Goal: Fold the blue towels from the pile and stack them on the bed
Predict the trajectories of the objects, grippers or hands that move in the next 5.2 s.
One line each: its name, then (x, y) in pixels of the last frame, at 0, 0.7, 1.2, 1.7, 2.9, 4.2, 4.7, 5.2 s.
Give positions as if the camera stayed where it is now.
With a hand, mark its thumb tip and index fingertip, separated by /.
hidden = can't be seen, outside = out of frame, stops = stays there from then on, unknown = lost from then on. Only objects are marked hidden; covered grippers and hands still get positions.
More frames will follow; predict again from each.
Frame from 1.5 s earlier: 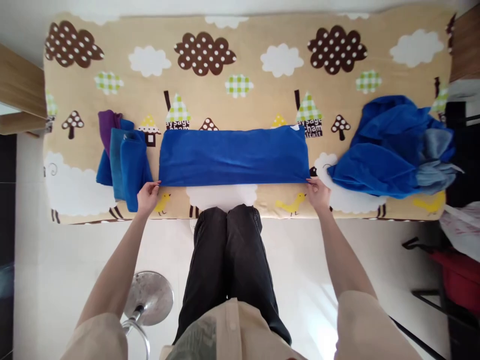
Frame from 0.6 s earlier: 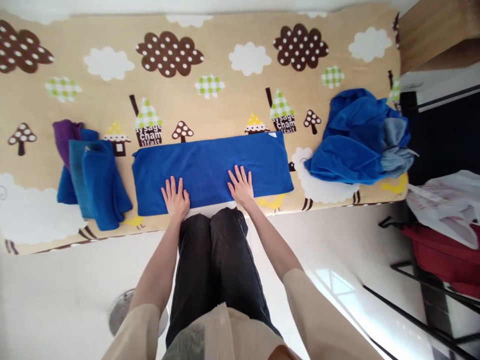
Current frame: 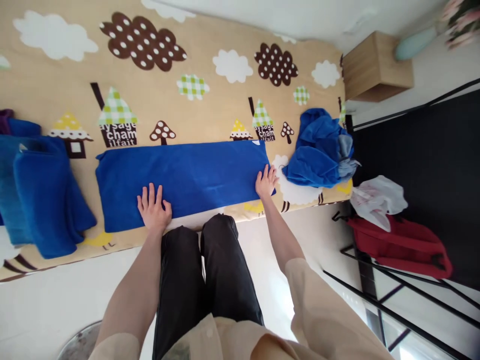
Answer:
left hand: (167, 203)/(161, 184) (168, 203)/(162, 185) (168, 204)/(161, 185) (168, 203)/(162, 185) (120, 216)/(104, 205) (117, 162)/(106, 149) (129, 212)/(119, 197) (133, 212)/(123, 195)
right hand: (261, 172)/(268, 165) (247, 150)/(254, 142) (256, 146)/(266, 139) (229, 194)/(235, 181) (228, 196)/(234, 184) (227, 198)/(234, 184) (228, 196)/(234, 184) (229, 193)/(235, 182)

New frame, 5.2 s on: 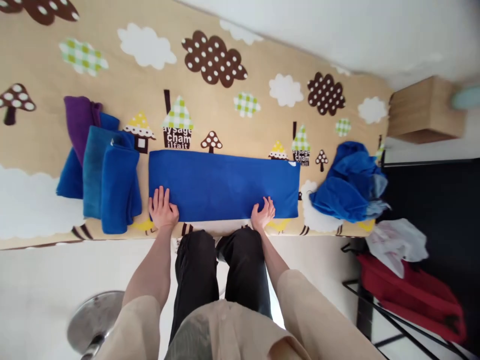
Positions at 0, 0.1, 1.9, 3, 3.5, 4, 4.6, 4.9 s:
blue towel with white tag: (225, 187) (225, 187) (225, 187) (226, 183) (226, 182) (226, 182) (355, 292) (305, 327)
left hand: (176, 204)/(170, 187) (176, 204)/(170, 186) (177, 204)/(171, 187) (246, 151)/(243, 149) (251, 149)/(251, 146) (286, 114)/(279, 118) unknown
right hand: (260, 205)/(266, 195) (260, 194)/(265, 184) (238, 218)/(234, 216) (237, 218)/(236, 214) (237, 222)/(236, 221) (296, 269)/(280, 263) unknown

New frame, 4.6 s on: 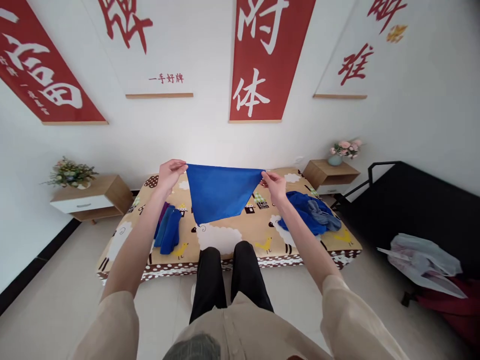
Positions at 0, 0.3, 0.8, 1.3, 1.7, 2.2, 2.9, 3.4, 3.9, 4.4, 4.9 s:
blue towel with white tag: (221, 191) (218, 203) (221, 208) (226, 218) (223, 193) (224, 205) (225, 216) (226, 220) (226, 223) (226, 222) (226, 219)
left hand: (189, 167)/(185, 164) (181, 176)/(178, 173) (189, 192)/(186, 191) (201, 199)/(198, 200) (201, 179)/(199, 180) (205, 219)/(205, 219) (208, 235)/(208, 233) (211, 228)/(209, 231) (212, 206)/(212, 207) (210, 202)/(209, 203) (219, 218)/(219, 213)
right hand: (261, 171)/(261, 174) (257, 173)/(261, 170) (255, 191)/(258, 189) (251, 198)/(255, 197) (243, 177)/(247, 179) (240, 214)/(243, 217) (244, 232)/(247, 233) (242, 226)/(244, 227) (237, 205)/(239, 207) (240, 202)/(241, 203) (231, 216)/(232, 211)

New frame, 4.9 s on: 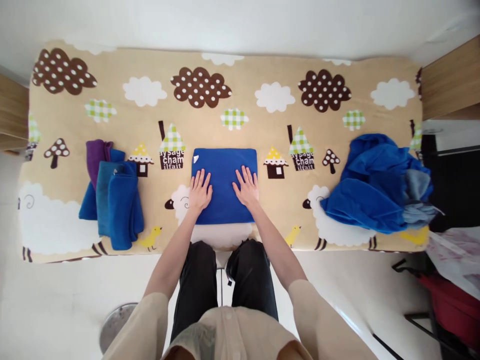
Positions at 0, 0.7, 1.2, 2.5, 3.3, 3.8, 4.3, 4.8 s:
blue towel with white tag: (223, 185) (223, 185) (223, 187) (224, 194) stops
left hand: (211, 186)/(210, 173) (194, 222)/(190, 214) (193, 222)/(191, 218) (195, 236)/(195, 227) (191, 224)/(193, 225) (191, 219)/(192, 218) stops
right hand: (234, 183)/(236, 170) (256, 215)/(260, 208) (250, 214)/(254, 210) (250, 231)/(250, 221) (253, 223)/(251, 220) (253, 218)/(254, 222) (255, 216)/(255, 219) (258, 218)/(259, 221)

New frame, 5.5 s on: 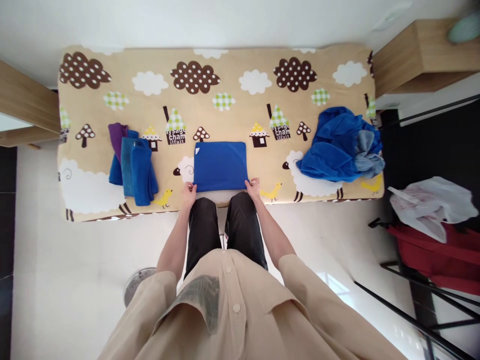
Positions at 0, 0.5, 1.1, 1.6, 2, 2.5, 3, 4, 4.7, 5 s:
left hand: (195, 185)/(193, 187) (199, 194)/(199, 186) (194, 191)/(199, 185) (195, 184)/(196, 189) (193, 183)/(193, 191) (195, 186)/(195, 189) (195, 185)/(195, 187) (202, 190)/(197, 180) (194, 182)/(195, 181) (194, 183)/(194, 187)
right hand: (245, 180)/(250, 180) (243, 185)/(244, 184) (245, 188)/(243, 182) (246, 180)/(248, 186) (247, 181)/(248, 188) (248, 183)/(248, 188) (249, 184)/(249, 189) (243, 191)/(248, 180) (249, 181)/(248, 181) (249, 181)/(249, 187)

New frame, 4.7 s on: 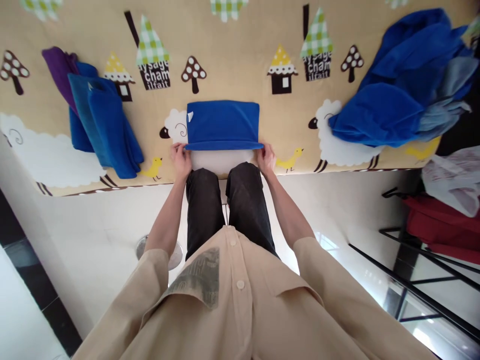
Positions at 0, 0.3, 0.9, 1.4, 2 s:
blue towel with white tag: (223, 126) (224, 136) stops
left hand: (187, 148)/(189, 146) (186, 149)/(187, 155) (187, 150)/(187, 155) (194, 163)/(194, 150) (191, 150)/(197, 138)
right hand: (259, 146)/(257, 145) (259, 146)/(257, 153) (258, 144)/(258, 153) (261, 158)/(257, 149) (256, 148)/(249, 136)

